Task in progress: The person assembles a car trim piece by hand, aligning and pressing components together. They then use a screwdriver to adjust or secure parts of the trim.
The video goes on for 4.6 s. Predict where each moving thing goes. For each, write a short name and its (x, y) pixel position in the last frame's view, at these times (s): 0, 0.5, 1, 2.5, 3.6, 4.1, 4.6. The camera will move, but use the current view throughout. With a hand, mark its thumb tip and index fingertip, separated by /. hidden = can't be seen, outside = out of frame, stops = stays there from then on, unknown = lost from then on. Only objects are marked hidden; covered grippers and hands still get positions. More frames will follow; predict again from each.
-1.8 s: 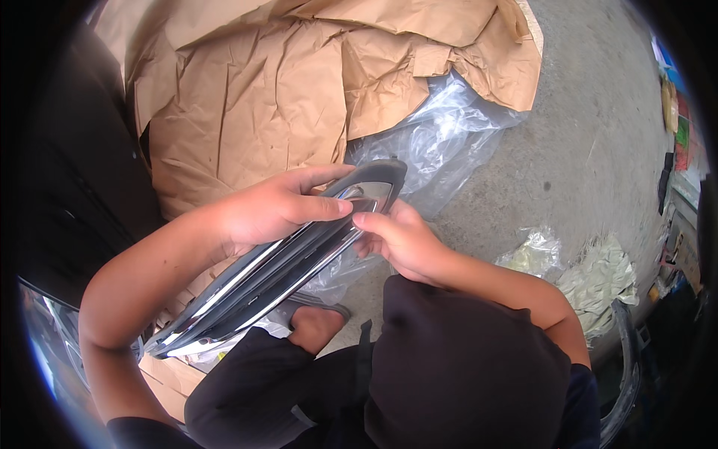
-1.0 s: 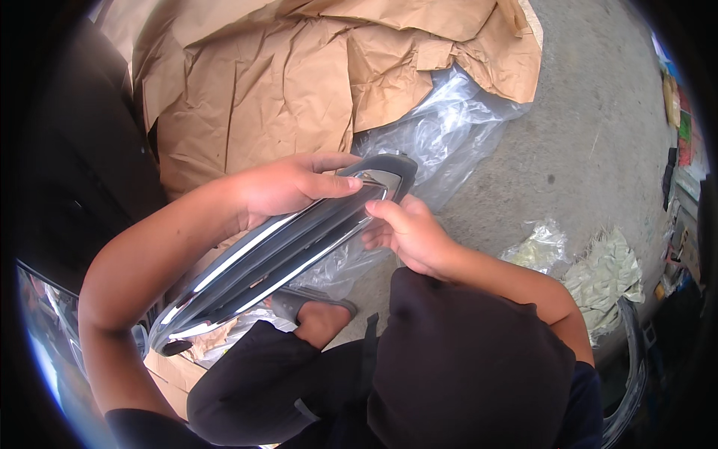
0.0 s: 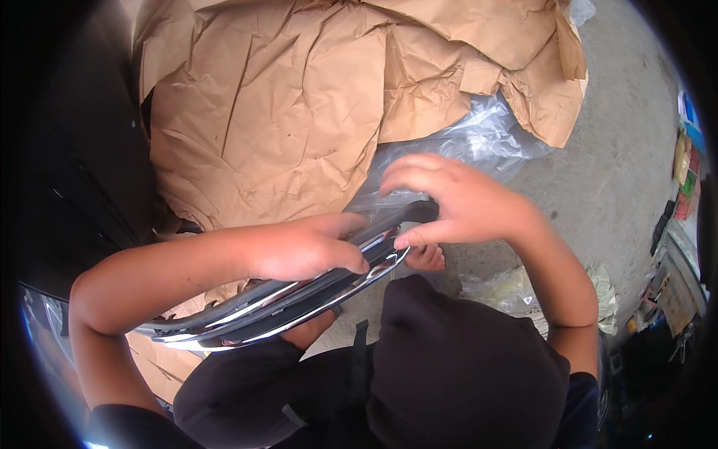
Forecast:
black and chrome car grille trim: (294, 294) (303, 296) (274, 259) (287, 281) (279, 278) (268, 281) (254, 296)
left hand: (369, 267)/(373, 245) (373, 270)/(368, 261) (295, 197)/(281, 223) (299, 255)/(277, 274) (305, 244)/(285, 241) (280, 224)/(268, 237) (267, 243)/(259, 256)
right hand: (399, 239)/(390, 192) (389, 251)/(383, 233) (372, 211)/(367, 208) (327, 251)/(343, 239) (284, 208)/(337, 219) (277, 212)/(334, 224) (285, 236)/(337, 232)

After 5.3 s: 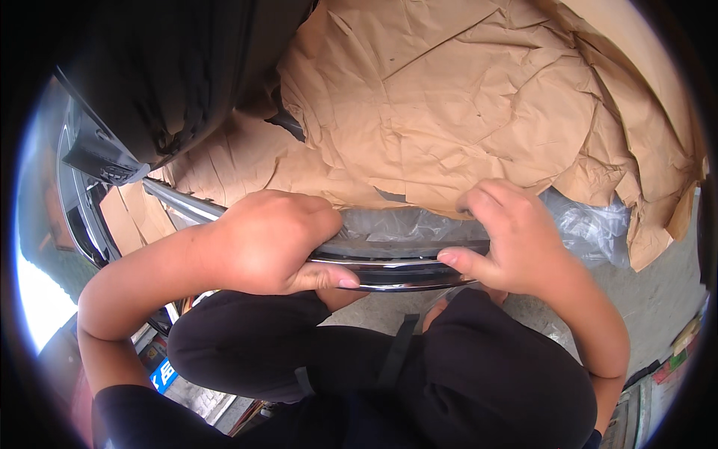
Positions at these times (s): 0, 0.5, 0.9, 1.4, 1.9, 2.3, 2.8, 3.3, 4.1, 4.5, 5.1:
black and chrome car grille trim: (359, 265) (355, 275) (353, 265) (355, 263) (352, 271) (281, 226) (272, 198) (276, 236) (270, 278) (265, 280) (273, 282)
left hand: (346, 290)/(316, 239) (337, 294)/(317, 261) (331, 295)/(321, 244) (337, 290)/(313, 246) (337, 299)/(320, 260) (306, 210)/(282, 202) (275, 201)/(286, 188) (256, 240)/(258, 225) (256, 285)/(244, 251) (266, 293)/(244, 257) (268, 287)/(245, 266)
right hand: (441, 254)/(471, 219) (398, 304)/(414, 274) (406, 287)/(429, 250) (413, 286)/(428, 258) (416, 292)/(430, 257) (425, 264)/(442, 226) (430, 238)/(457, 216) (371, 256)/(382, 207) (365, 294)/(355, 264) (349, 305)/(343, 308) (360, 311)/(350, 315)

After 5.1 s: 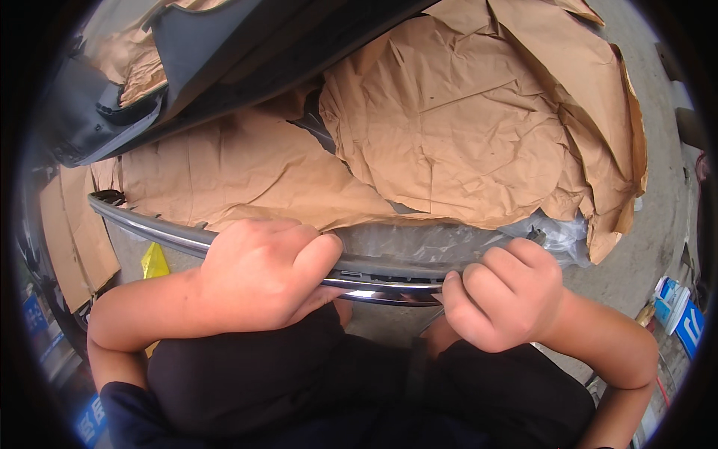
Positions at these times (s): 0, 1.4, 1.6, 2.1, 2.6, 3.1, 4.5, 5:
black and chrome car grille trim: (357, 278) (359, 199) (364, 205) (378, 223) (389, 216) (365, 202) (398, 187) (410, 198)
left hand: (329, 292)/(313, 261) (415, 181)/(358, 186) (420, 192)/(365, 191) (399, 216)/(345, 201) (409, 205)/(362, 193) (475, 221)/(442, 213) (509, 179)/(474, 208) (520, 179)/(478, 219)
right hand: (464, 291)/(472, 290) (433, 202)/(450, 221) (432, 209)/(447, 223) (474, 204)/(482, 224) (483, 223)/(479, 220) (493, 227)/(483, 232) (572, 204)/(560, 236) (579, 213)/(560, 239)

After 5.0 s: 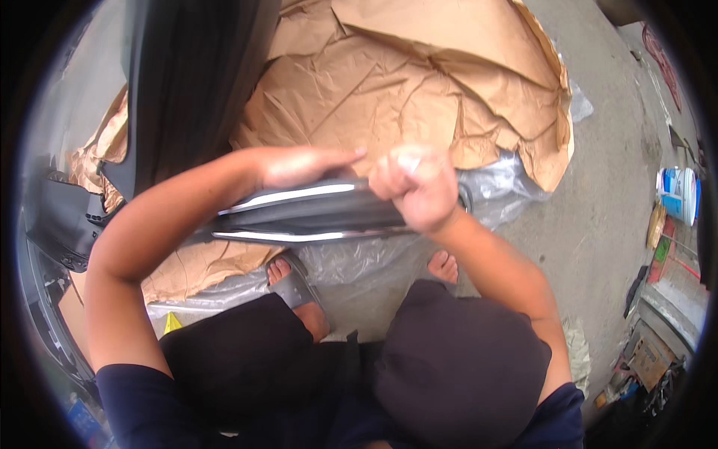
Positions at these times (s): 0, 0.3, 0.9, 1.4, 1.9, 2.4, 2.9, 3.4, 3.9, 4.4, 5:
black and chrome car grille trim: (280, 216) (301, 214) (338, 229) (343, 247) (336, 259) (320, 249) (314, 258) (310, 261) (286, 274) (296, 268) (297, 242)
left hand: (367, 155)/(363, 205) (356, 197)/(346, 206) (353, 222)/(328, 224) (360, 251)/(337, 248) (360, 249)/(345, 239) (326, 235)/(296, 215) (329, 240)/(289, 238) (324, 242)/(288, 232) (315, 283)/(281, 275) (313, 288)/(279, 269) (308, 265)/(283, 252)
right hand: (408, 156)/(419, 189) (454, 125)/(455, 147) (463, 154)/(455, 172) (434, 155)/(438, 169) (348, 188)/(366, 205) (337, 193)/(359, 204) (334, 199)/(366, 209) (343, 230)/(370, 219) (350, 271)/(371, 242) (353, 269)/(374, 240) (351, 243)/(371, 222)

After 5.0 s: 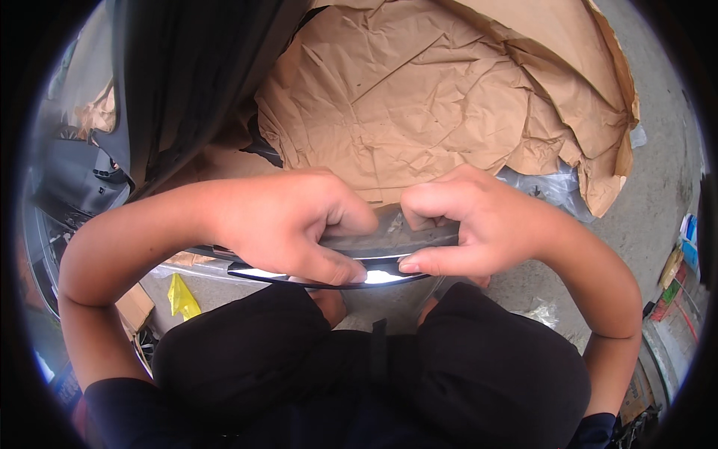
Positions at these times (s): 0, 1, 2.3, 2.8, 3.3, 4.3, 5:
black and chrome car grille trim: (342, 251) (271, 259) (268, 285) (256, 251) (250, 243) (251, 263) (250, 245)
left hand: (355, 282)/(322, 260) (254, 289)/(238, 243) (269, 309)/(258, 283) (258, 270)/(247, 239) (259, 253)/(240, 234) (255, 279)/(238, 247) (244, 261)/(230, 236)
right hand: (412, 264)/(437, 237) (433, 275)/(454, 238) (304, 307)/(347, 269) (322, 266)/(368, 225) (342, 239)/(348, 215) (318, 271)/(309, 227) (332, 258)/(352, 208)

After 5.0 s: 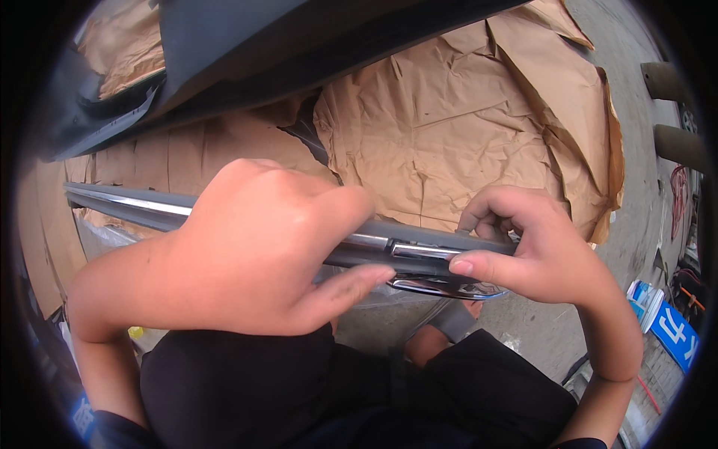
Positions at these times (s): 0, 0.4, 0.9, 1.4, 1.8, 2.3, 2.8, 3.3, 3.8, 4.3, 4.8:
black and chrome car grille trim: (353, 247) (378, 291) (368, 312) (368, 323) (373, 325) (365, 294) (387, 265) (399, 280) (377, 281) (370, 293) (367, 260)
left hand: (357, 267)/(340, 231) (363, 316)/(354, 269) (368, 343)/(333, 298) (373, 357)/(338, 316) (375, 354)/(341, 316) (371, 318)/(364, 273) (370, 286)/(358, 260) (373, 302)/(361, 262) (366, 307)/(354, 260) (361, 317)/(348, 269) (365, 291)/(352, 242)
right hand: (459, 276)/(470, 234) (442, 319)/(467, 276) (437, 342)/(460, 293) (419, 348)/(438, 311) (421, 350)/(441, 315) (433, 322)/(439, 274) (421, 285)/(416, 260) (428, 306)/(418, 274) (437, 337)/(467, 291) (459, 318)/(478, 300) (468, 296)/(487, 277)

